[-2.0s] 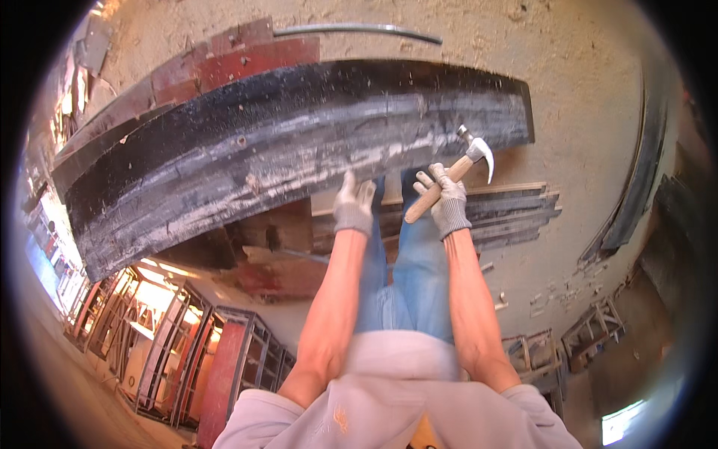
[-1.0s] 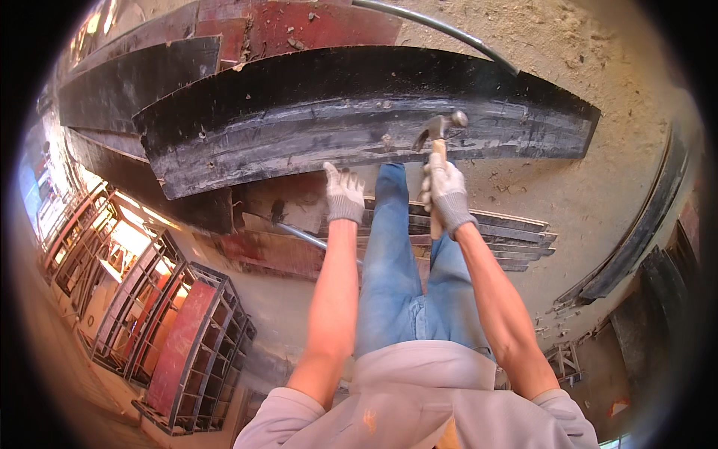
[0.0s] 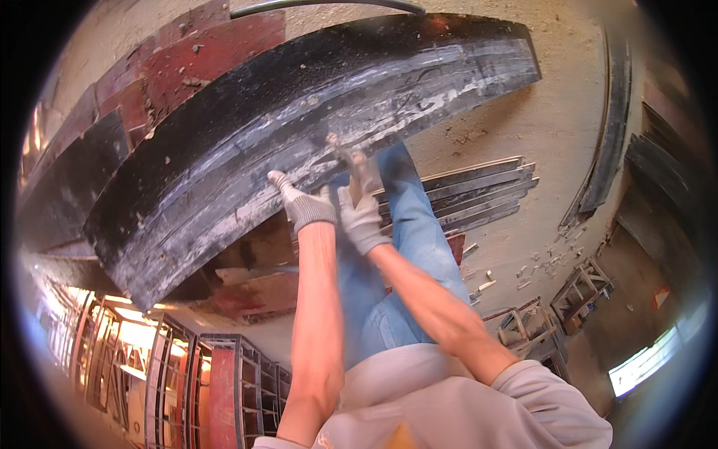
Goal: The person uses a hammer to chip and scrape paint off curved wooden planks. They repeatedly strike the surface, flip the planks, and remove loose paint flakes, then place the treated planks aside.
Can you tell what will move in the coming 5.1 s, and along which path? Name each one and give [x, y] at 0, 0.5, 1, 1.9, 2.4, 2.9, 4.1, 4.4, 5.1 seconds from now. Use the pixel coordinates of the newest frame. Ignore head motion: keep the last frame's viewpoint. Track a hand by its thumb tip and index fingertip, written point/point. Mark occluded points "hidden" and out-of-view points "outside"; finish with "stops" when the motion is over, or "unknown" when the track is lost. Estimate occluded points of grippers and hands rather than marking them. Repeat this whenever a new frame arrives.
long black plank with grey streaks: [303, 116] [304, 114] [302, 119] [306, 120] [310, 112] [311, 112] [307, 116] [311, 116] [342, 113]
claw hammer with wooden handle: [358, 180] [408, 161] [407, 171] [395, 166] [410, 164] [421, 148] [292, 203] [319, 227] [351, 211]
left hand: [266, 174]/[287, 163] [272, 175]/[287, 165] [274, 175]/[290, 168] [282, 169]/[297, 163] [289, 171]/[301, 167] [312, 170]/[315, 164] [205, 237]/[232, 217] [210, 240]/[235, 230] [198, 247]/[219, 231]
right hand: [342, 192]/[356, 186] [403, 186]/[412, 174] [390, 178]/[399, 164] [378, 168]/[391, 161] [389, 168]/[396, 160] [411, 157]/[419, 156] [284, 216]/[298, 215] [300, 229]/[313, 219] [341, 241]/[352, 222]

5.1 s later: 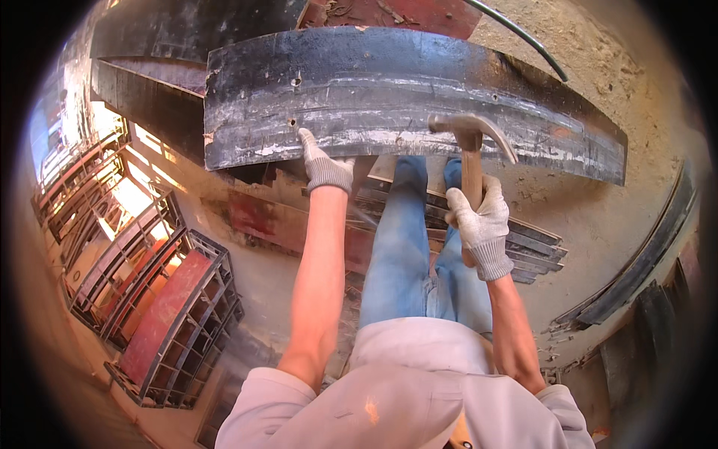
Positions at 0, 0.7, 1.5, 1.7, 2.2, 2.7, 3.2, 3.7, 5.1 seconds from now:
long black plank with grey streaks: [482, 110] [476, 113] [484, 114] [479, 110] [458, 111] [474, 112] [532, 136] [557, 120] [576, 183]
claw hammer with wooden handle: [471, 174] [458, 193] [453, 195] [447, 174] [378, 150] [399, 169] [547, 228] [599, 246] [432, 147]
left hand: [298, 128]/[316, 132] [304, 139]/[327, 148] [311, 150]/[342, 164] [308, 155]/[348, 156] [294, 158]/[335, 160] [240, 163]/[265, 139] [233, 176]/[245, 159] [148, 161]/[182, 144] [173, 140]/[214, 125]
right hand: [452, 190]/[463, 184] [433, 190]/[440, 186] [437, 190]/[444, 189] [438, 180]/[440, 187] [367, 158]/[374, 163] [382, 173]/[386, 182] [533, 226]/[529, 238] [603, 249]/[575, 249] [414, 163]/[437, 173]

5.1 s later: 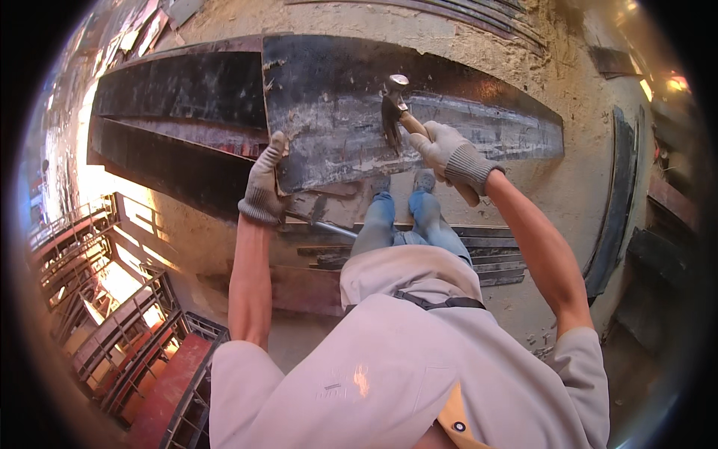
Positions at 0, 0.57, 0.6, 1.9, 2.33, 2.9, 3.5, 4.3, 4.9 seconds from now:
long black plank with grey streaks: [477, 118] [477, 119] [478, 120] [485, 130] [483, 130] [484, 138] [493, 138] [495, 137] [498, 133]
claw hammer with wooden handle: [415, 129] [425, 184] [428, 182] [402, 129] [395, 135] [405, 178] [427, 189] [463, 187] [437, 197]
left hand: [274, 135]/[297, 134] [281, 133]/[294, 123] [281, 132]/[293, 123] [296, 131]/[304, 123] [302, 134]/[304, 124] [301, 133]/[315, 124] [306, 137]/[315, 129] [313, 139]/[325, 127] [317, 133]/[329, 128]
right hand: [410, 134]/[420, 144] [416, 191]/[421, 191] [417, 189]/[423, 189] [399, 143]/[406, 161] [391, 150]/[400, 174] [397, 203]/[402, 195] [428, 213]/[435, 207] [450, 211]/[457, 208] [442, 222]/[449, 209]

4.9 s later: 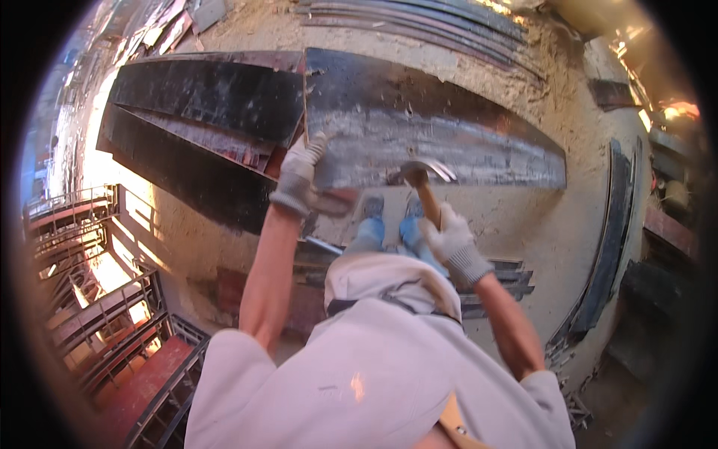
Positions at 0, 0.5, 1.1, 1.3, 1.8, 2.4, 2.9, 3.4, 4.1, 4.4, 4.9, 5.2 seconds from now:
long black plank with grey streaks: [486, 143] [484, 145] [490, 147] [486, 149] [487, 155] [489, 156] [489, 159] [523, 162] [683, 274] [685, 304] [676, 311] [683, 306]
claw hammer with wooden handle: [427, 199] [453, 192] [430, 206] [461, 213] [442, 218] [458, 195] [479, 215] [479, 227] [583, 252] [603, 274] [584, 268] [592, 280]
left hand: [322, 132]/[334, 132] [327, 136]/[337, 131] [333, 153]/[342, 146] [331, 154]/[339, 148] [331, 159]/[336, 156] [339, 166]/[334, 164] [337, 170]/[332, 168] [364, 165]/[364, 162] unknown
right hand: [431, 222]/[439, 211] [432, 216]/[439, 212] [433, 219]/[441, 219] [439, 222]/[447, 220] [425, 231]/[433, 224] [461, 209]/[469, 207] [457, 222]/[464, 225] [467, 239]/[472, 241] [572, 250]/[565, 253] [591, 276]/[583, 279] [572, 262]/[567, 268] [573, 278]/[562, 283]

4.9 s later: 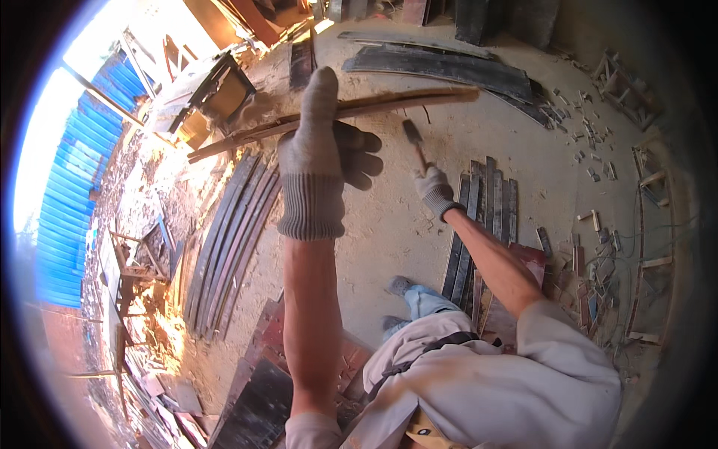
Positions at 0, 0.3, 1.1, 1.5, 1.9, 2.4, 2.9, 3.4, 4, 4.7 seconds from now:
long black plank with grey streaks: [353, 109] [352, 87] [363, 93] [353, 68] [379, 21] outside outside outside outside [337, 127]
claw hammer with wooden handle: [420, 155] [422, 154] [419, 136] [410, 113] [399, 79] [427, 28] [427, 87] [398, 25] [422, 119] [403, 118]
left hand: [327, 70]/[347, 128] [293, 56]/[323, 93] [328, 63]/[360, 83] [326, 47]/[347, 57] outside/[357, 5] outside outside outside outside [225, 233]/[229, 245]
right hand: [412, 173]/[422, 174] [417, 183]/[429, 188] [410, 152]/[418, 162] [401, 144]/[411, 148] [387, 118]/[394, 124] [422, 42]/[431, 56] [426, 101]/[434, 107] [397, 34]/[405, 40] [415, 131]/[421, 139] [394, 111]/[392, 120]

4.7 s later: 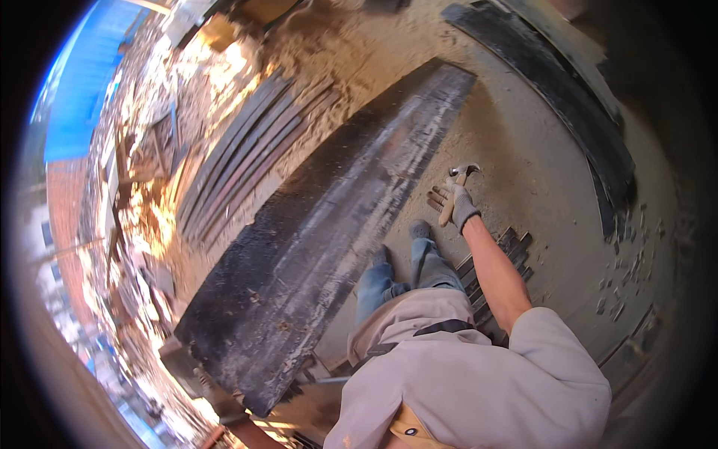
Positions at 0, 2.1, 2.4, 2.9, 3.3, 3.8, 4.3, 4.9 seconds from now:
long black plank with grey streaks: [359, 174] [410, 204] [426, 180] [400, 155] [402, 149] [390, 149] [400, 112] [466, 65]
claw hammer with wooden handle: [454, 193] [429, 185] [458, 176] [458, 167] [453, 148] [433, 110] [427, 110] [505, 80]
left hand: [199, 375]/[202, 356] [208, 415]/[201, 401] [217, 364]/[215, 360] [201, 345]/[205, 342] [221, 363]/[232, 371] [266, 389]/[266, 399] [233, 269]/[233, 284] [265, 93]/[263, 109]
right hand: [450, 178]/[440, 185] [425, 193]/[427, 190] [447, 208]/[443, 195] [443, 168]/[437, 169] [442, 133]/[440, 141] [418, 99]/[418, 109] [414, 97]/[413, 104] [492, 65]/[489, 69]

